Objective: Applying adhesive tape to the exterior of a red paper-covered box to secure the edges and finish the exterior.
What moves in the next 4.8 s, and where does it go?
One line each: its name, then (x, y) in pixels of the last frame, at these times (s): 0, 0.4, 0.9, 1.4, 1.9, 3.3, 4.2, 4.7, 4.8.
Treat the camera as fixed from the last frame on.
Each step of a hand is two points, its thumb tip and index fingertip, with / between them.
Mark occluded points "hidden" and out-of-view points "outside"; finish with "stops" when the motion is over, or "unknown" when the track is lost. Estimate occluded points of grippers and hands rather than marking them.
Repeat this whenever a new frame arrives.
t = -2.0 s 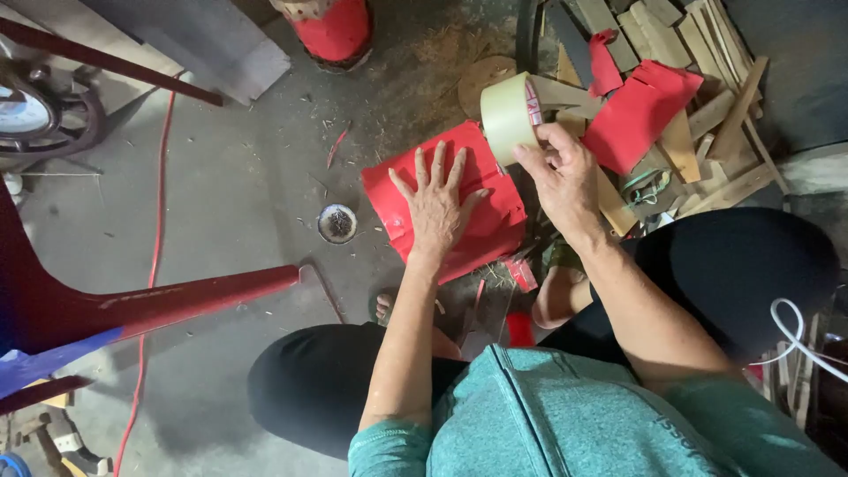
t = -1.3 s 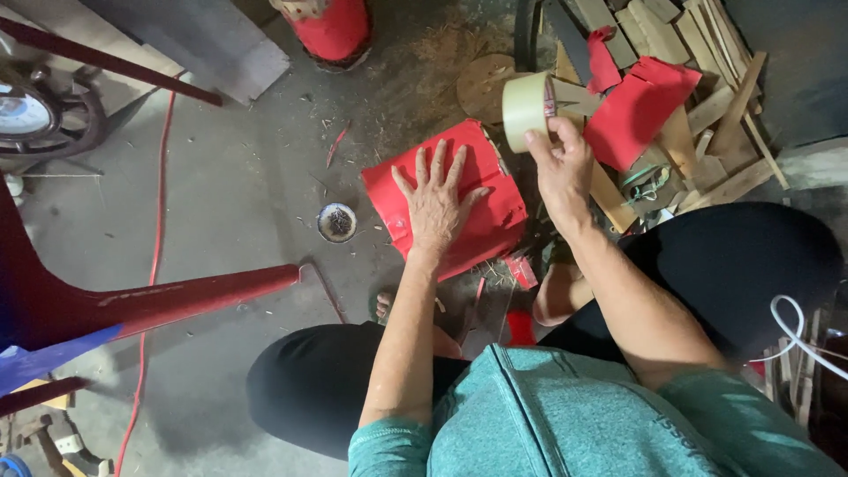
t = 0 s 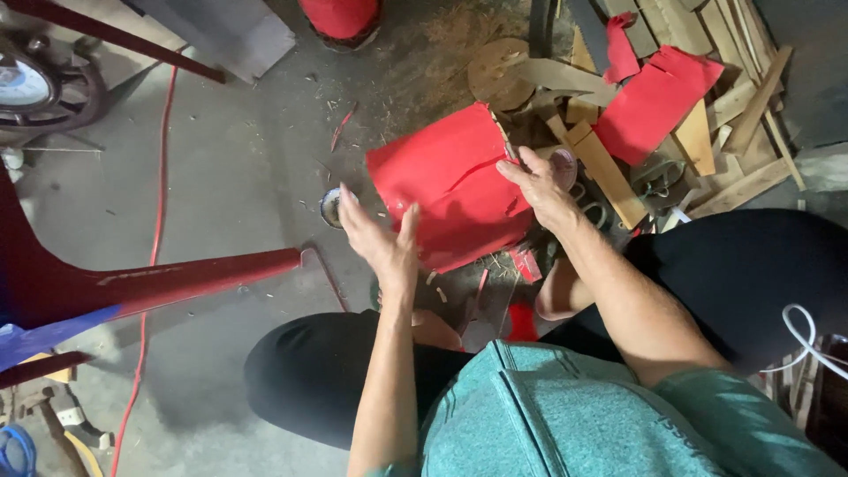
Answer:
left hand: (418, 206)/(341, 183) (407, 220)/(395, 206) (398, 207)/(389, 195) (402, 206)/(388, 192) (405, 206)/(387, 192) (396, 202)/(383, 209) (396, 207)/(388, 216) stops
right hand: (499, 166)/(516, 151) (500, 166)/(518, 150) (502, 170)/(517, 154) (493, 169)/(499, 156) (505, 173)/(512, 157) (511, 172)/(521, 167) (511, 178)/(521, 178) stops

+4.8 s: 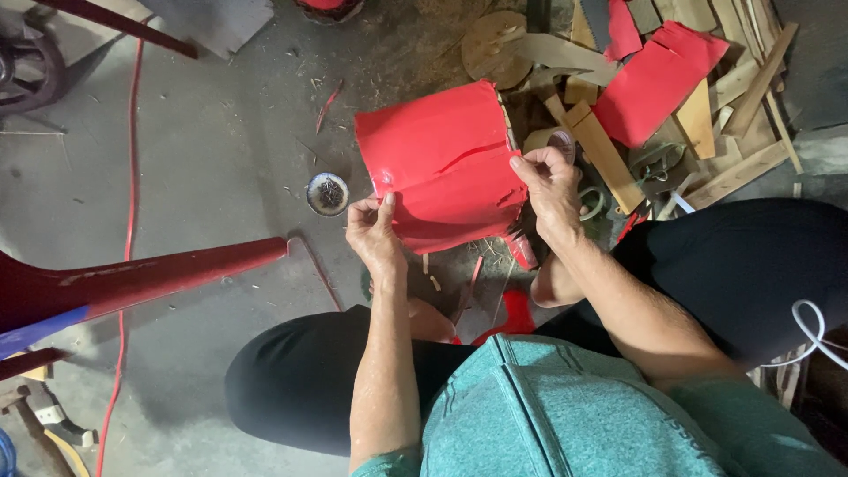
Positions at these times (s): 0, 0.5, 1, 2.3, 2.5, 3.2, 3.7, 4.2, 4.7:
roll of clear packing tape: (550, 144) (550, 144) (550, 144) (550, 144) (550, 144) (550, 144) (550, 152) (581, 103) (569, 130)
left hand: (388, 194)/(380, 203) (388, 192)/(366, 201) (389, 194)/(368, 200) (488, 203)/(468, 171) (491, 189)/(472, 152) (496, 167)/(483, 124) (495, 167)/(487, 125) (479, 167)/(489, 159) (489, 177)/(494, 163)
right hand: (511, 158)/(520, 160) (506, 155)/(522, 145) (491, 140)/(493, 149) (493, 140)/(493, 149) (493, 137)/(492, 149) (576, 122)/(546, 130) (532, 166)/(546, 161) (609, 97)/(591, 93) (577, 156)/(565, 161)

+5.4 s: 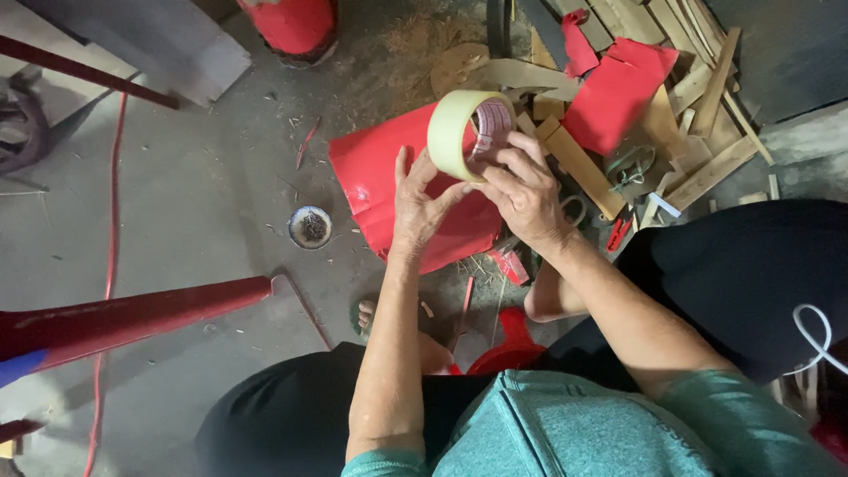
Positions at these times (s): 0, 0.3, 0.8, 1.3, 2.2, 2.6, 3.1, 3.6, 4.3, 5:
roll of clear packing tape: (472, 134) (460, 132) (522, 91) (522, 170) stops
left hand: (481, 191)/(467, 167) (469, 185)/(459, 166) (458, 178)/(459, 150) (453, 182)/(463, 146) (413, 208)/(418, 185) (383, 208)/(380, 180) (389, 210)/(381, 182) (386, 212)/(375, 185) (477, 184)/(446, 141) (471, 178)/(447, 140)
right hand: (467, 178)/(473, 167) (469, 176)/(472, 161) (525, 126)/(526, 114) (519, 181)/(525, 185) (468, 162)/(476, 159) (469, 163)/(477, 160) (474, 166)/(482, 163) (472, 164)/(480, 161) (475, 165)/(482, 162) (522, 185)/(528, 185)

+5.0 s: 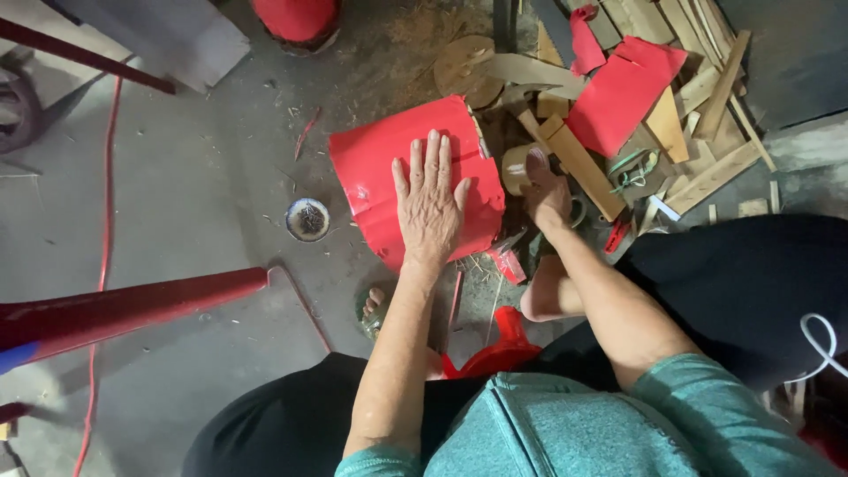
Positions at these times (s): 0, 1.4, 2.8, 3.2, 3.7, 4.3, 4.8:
roll of clear packing tape: (526, 167) (455, 132) stops
left hand: (470, 178)/(447, 139) (471, 184)/(433, 141) (465, 181)/(454, 174) stops
right hand: (522, 184)/(527, 184) (469, 169)/(471, 164) (460, 154)/(460, 154) (463, 164)/(465, 163) (468, 171)/(469, 168) (450, 162)/(451, 164) (457, 191)/(457, 192)

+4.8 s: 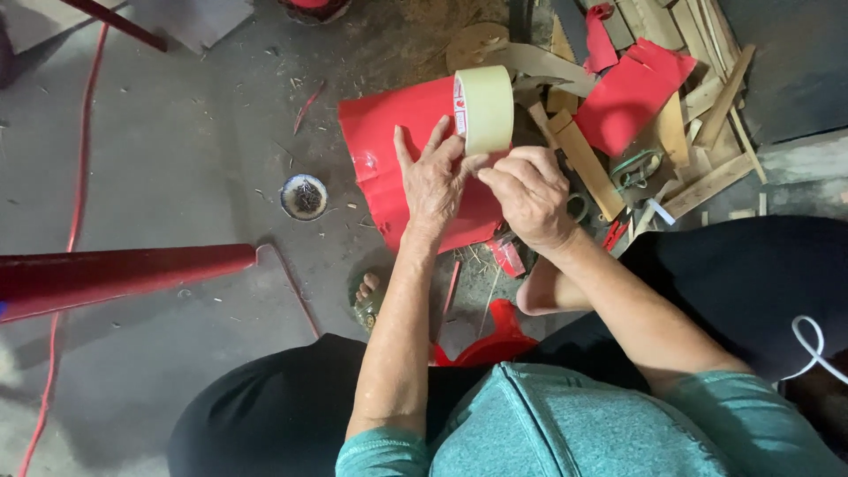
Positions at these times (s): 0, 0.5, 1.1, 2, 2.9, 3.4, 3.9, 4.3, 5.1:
roll of clear packing tape: (484, 110) (482, 108) (481, 106) (479, 105) (478, 106) (478, 105) (480, 104) (482, 106) (466, 103)
left hand: (489, 161)/(470, 159) (489, 158)/(468, 156) (490, 156)/(474, 154) (493, 156)/(470, 152) (489, 155)/(470, 152) (488, 152)/(467, 153) (493, 158)/(468, 151) (485, 153)/(468, 150) (473, 152)/(457, 144)
right hand: (481, 169)/(479, 171) (482, 191)/(478, 181) (477, 235)/(479, 194) (494, 157)/(499, 152) (506, 150)/(503, 138) (483, 143)/(494, 131) (496, 133)/(498, 131) (492, 119)/(497, 126) (480, 185)/(482, 187)

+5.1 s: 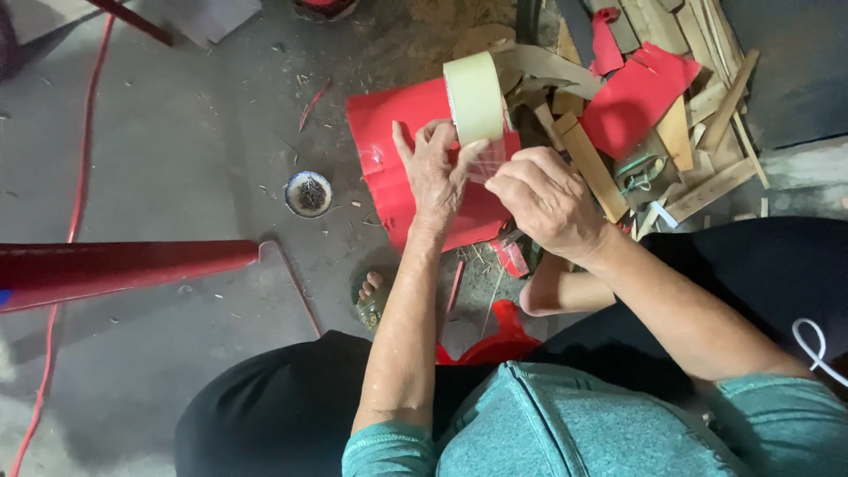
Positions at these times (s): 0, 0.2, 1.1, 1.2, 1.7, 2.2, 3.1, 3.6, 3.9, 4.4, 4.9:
roll of clear packing tape: (474, 99) (452, 90) (420, 98) (418, 98) (424, 107) (424, 115) (450, 107) (438, 181) (437, 190) (428, 176) (422, 170)
left hand: (479, 149)/(462, 141) (477, 142)/(452, 135) (455, 140)/(439, 136) (454, 140)/(440, 137) (455, 140)/(445, 137) (460, 143)/(449, 142) (485, 139)/(484, 128) (469, 126)/(454, 109) (465, 122)/(442, 141) (454, 160)/(422, 174) (455, 154)/(433, 158)
right hand: (489, 181)/(491, 183) (491, 168)/(493, 170) (510, 120)/(516, 124) (513, 123)/(517, 121) (523, 126)/(521, 126) (520, 128)/(519, 128) (533, 125)/(533, 134) (518, 129)/(517, 135) (512, 133)/(512, 135) (505, 139)/(506, 142) (505, 139)/(507, 142)

